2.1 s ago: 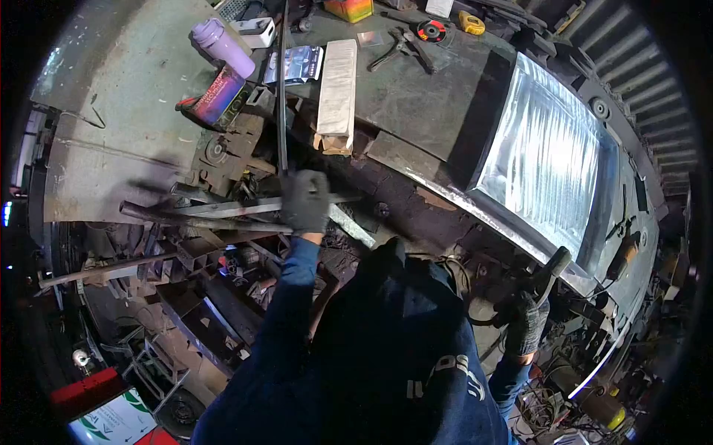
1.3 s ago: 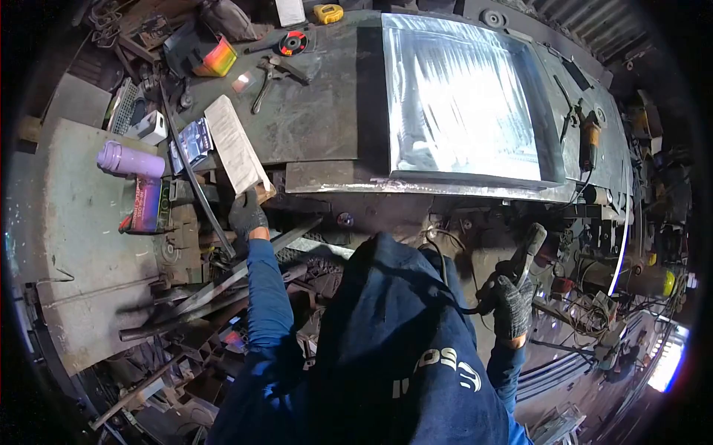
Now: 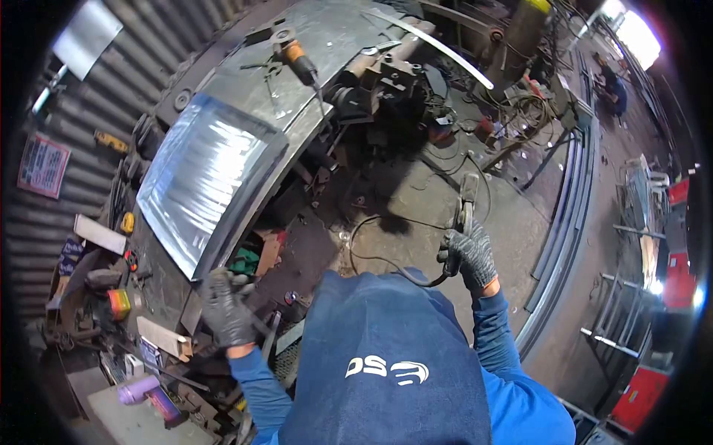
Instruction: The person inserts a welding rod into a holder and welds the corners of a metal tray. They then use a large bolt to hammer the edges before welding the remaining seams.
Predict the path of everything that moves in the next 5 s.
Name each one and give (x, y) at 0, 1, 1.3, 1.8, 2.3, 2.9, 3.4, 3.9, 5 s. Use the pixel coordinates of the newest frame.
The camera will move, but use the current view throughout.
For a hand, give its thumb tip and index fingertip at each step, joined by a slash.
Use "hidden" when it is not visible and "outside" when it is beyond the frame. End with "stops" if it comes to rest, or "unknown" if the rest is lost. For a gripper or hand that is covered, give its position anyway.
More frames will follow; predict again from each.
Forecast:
welding electrode holder: (462, 220) (453, 236) (452, 235) (450, 239) (443, 240) (441, 246) (429, 252) (462, 175) (449, 171)
welding rod: (254, 319) (295, 168) (306, 166) (310, 165) (306, 168) (302, 183) (337, 193) (438, 122) (428, 124)
left hand: (217, 276)/(223, 270) (289, 183)/(265, 139) (313, 177)/(292, 139) (336, 180)/(316, 138) (335, 183)/(315, 144) (337, 198)/(324, 164) (332, 196)/(334, 182) (316, 304)/(313, 306) (318, 319)/(315, 320)
right hand: (447, 232)/(449, 227) (454, 280)/(440, 258) (451, 284)/(443, 260) (451, 286)/(441, 261) (448, 287)/(433, 259) (451, 292)/(433, 269) (450, 278)/(433, 260) (463, 183)/(466, 173) (449, 191)/(450, 173)

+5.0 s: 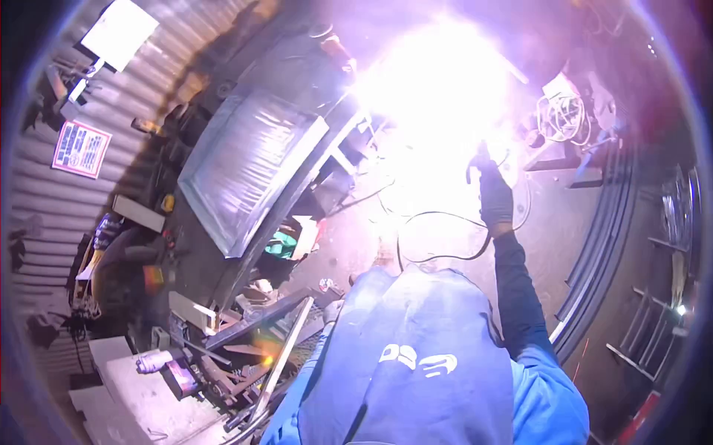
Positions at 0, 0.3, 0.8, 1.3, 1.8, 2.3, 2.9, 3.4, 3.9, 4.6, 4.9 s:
welding electrode holder: (482, 165) (481, 165) (478, 158) (478, 163) (477, 162) (516, 230) (534, 268) (520, 198) (468, 200) (431, 211) (415, 207)
welding rod: (463, 117) (460, 117) (460, 109) (458, 118) (462, 123) (515, 189) (555, 242) (480, 116) (412, 141) (386, 161) (368, 161)
left hand: (347, 306)/(344, 306) (349, 304)/(347, 304) (351, 302)/(349, 302) (350, 300)/(347, 299) (349, 303)/(348, 298) (354, 307)/(350, 302) (352, 301)/(347, 296) (294, 207)/(289, 202) (305, 135)/(304, 101) (307, 130)/(308, 91) (306, 128)/(309, 92)
right hand: (482, 185)/(484, 167) (481, 178)/(487, 161) (481, 173)/(488, 156) (478, 178)/(484, 161) (477, 177)/(481, 160) (512, 231)/(510, 236) (527, 261)/(525, 266) (519, 222)/(528, 204) (462, 215)/(481, 195) (427, 219)/(442, 208) (410, 214)/(428, 204)

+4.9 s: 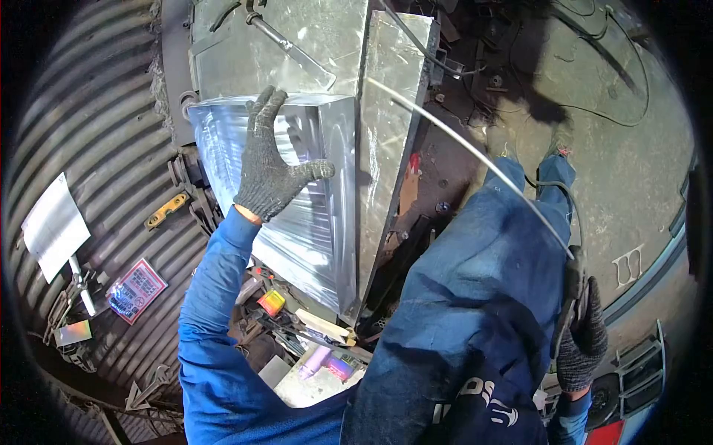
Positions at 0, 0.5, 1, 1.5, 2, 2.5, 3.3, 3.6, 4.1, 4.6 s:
welding electrode holder: (570, 295) (559, 286) (553, 291) (546, 300) (545, 298) (649, 268) (662, 246) (665, 240) (661, 249) (662, 224)
welding rod: (479, 155) (460, 156) (456, 165) (442, 178) (442, 178) (637, 90) (643, 72) (642, 70) (635, 63) (630, 58)
left hand: (333, 175)/(281, 91) (332, 177)/(285, 91) (333, 171)/(295, 95) (334, 165)/(294, 97) (333, 167)/(292, 97) (332, 165)/(288, 98) (326, 163)/(285, 103) (331, 167)/(289, 98) (327, 156)/(295, 101) (331, 165)/(292, 100)
right hand: (561, 325)/(590, 283) (555, 316)/(576, 271) (545, 319)/(567, 279) (543, 326)/(559, 287) (537, 323)/(562, 283) (623, 296)/(650, 271) (642, 268)/(667, 249) (645, 266)/(671, 249) (645, 265)/(670, 246) (646, 271)/(662, 251)

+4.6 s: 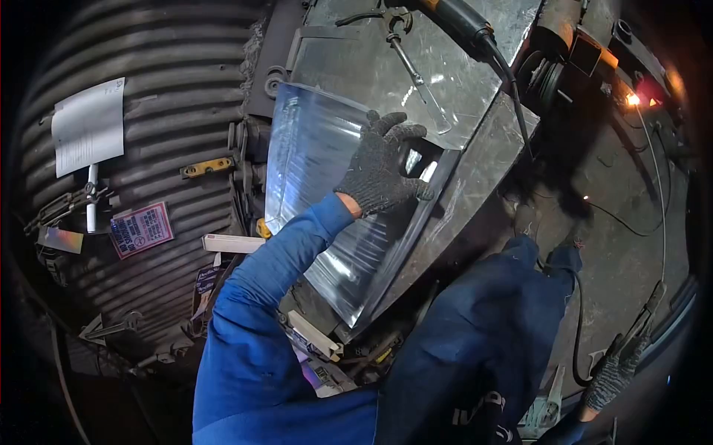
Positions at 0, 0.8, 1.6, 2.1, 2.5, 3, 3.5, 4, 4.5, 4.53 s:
welding electrode holder: (644, 315) (642, 318) (557, 351) (554, 346) (551, 345) (551, 344) (559, 342) (553, 342) (567, 349) (567, 352)
welding rod: (657, 184) (664, 229) (515, 232) (507, 231) (503, 231) (514, 254) (516, 231) (507, 231) (532, 233) (532, 236)
shiny metal tray: (351, 200) (360, 200) (373, 203) (373, 202) (374, 201) (363, 221) (373, 202) (375, 201) (376, 205) (378, 207)
left hand: (432, 198)/(422, 132) (431, 195)/(419, 129) (435, 201)/(423, 131) (435, 200)/(421, 130) (435, 200)/(421, 130) (432, 181)/(421, 130) (434, 200)/(422, 131) (435, 202)/(421, 129) (433, 223)/(426, 152) (433, 229)/(427, 159)
right hand: (623, 349)/(639, 335) (617, 341)/(638, 333) (546, 371)/(574, 343) (544, 367)/(569, 335) (540, 368)/(569, 334) (547, 368)/(569, 335) (554, 361)/(572, 334) (543, 368)/(569, 333) (558, 372)/(580, 345) (557, 374)/(580, 345)

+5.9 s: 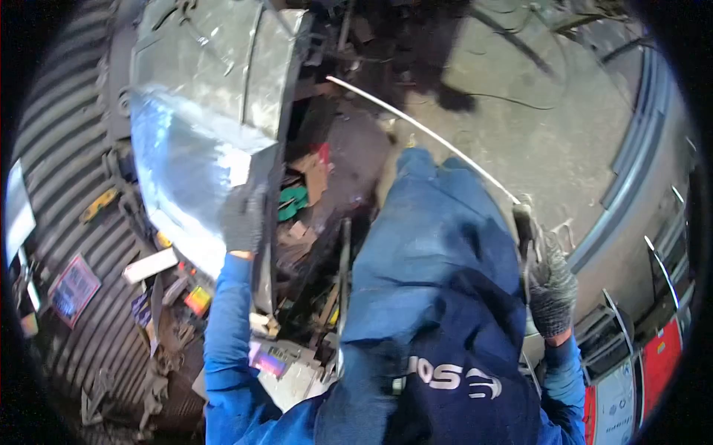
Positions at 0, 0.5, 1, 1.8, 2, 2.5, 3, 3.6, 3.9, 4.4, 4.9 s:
welding electrode holder: (527, 245) (491, 251) (474, 263) (472, 270) (470, 269) (474, 268) (471, 272) (499, 231) (515, 221) (487, 214) (482, 213)
welding rod: (432, 133) (397, 168) (382, 186) (377, 202) (375, 202) (377, 203) (378, 204) (440, 146) (482, 135) (465, 150) (448, 133)
shiny metal tray: (200, 178) (210, 174) (215, 169) (219, 170) (219, 169) (219, 169) (219, 170) (203, 178) (210, 191) (241, 198) (221, 191)
left hand: (262, 190)/(256, 185) (263, 213)/(222, 130) (267, 210)/(227, 130) (268, 211)/(231, 132) (268, 211)/(232, 132) (269, 205)/(234, 131) (267, 211)/(232, 133) (268, 211)/(220, 134) (264, 235)/(244, 210) (263, 243)/(254, 220) (263, 228)/(254, 213)
right hand: (532, 270)/(542, 237) (496, 275)/(503, 237) (481, 287)/(486, 245) (479, 295)/(484, 255) (479, 291)/(480, 254) (480, 285)/(479, 254) (477, 299)/(483, 259) (491, 259)/(507, 231) (498, 242)/(517, 225) (469, 236)/(487, 215) (465, 239)/(486, 216)

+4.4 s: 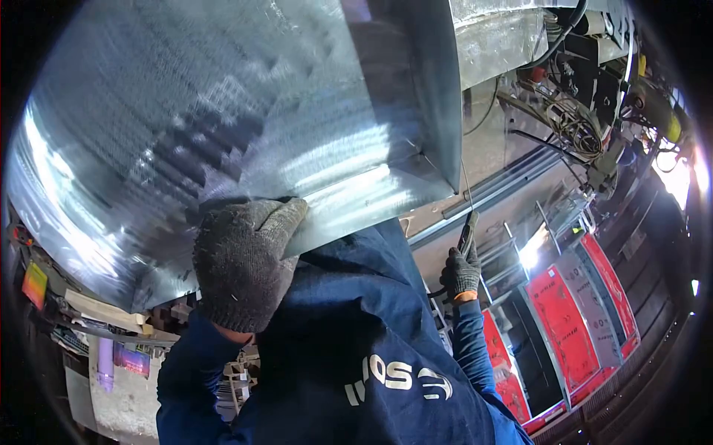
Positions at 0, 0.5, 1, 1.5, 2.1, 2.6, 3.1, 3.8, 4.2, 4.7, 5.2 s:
welding electrode holder: (468, 239) (463, 237) (533, 263) (634, 172) (596, 100) (580, 79) hidden hidden hidden hidden hidden
welding rod: (467, 186) (462, 166) (559, 278) hidden hidden hidden hidden hidden hidden hidden hidden
shiny metal tray: (239, 133) (234, 106) (304, 189) (134, 159) hidden hidden hidden hidden hidden hidden hidden
left hand: (289, 246)/(298, 205) (325, 229)/(316, 197) (408, 225)/(392, 208) (409, 222)/(389, 208) unknown
right hand: (451, 251)/(463, 237) (449, 252)/(460, 238) (534, 254)/(533, 253) (636, 158)/(633, 150) (595, 102)/(597, 94) (576, 96)/(575, 88) unknown

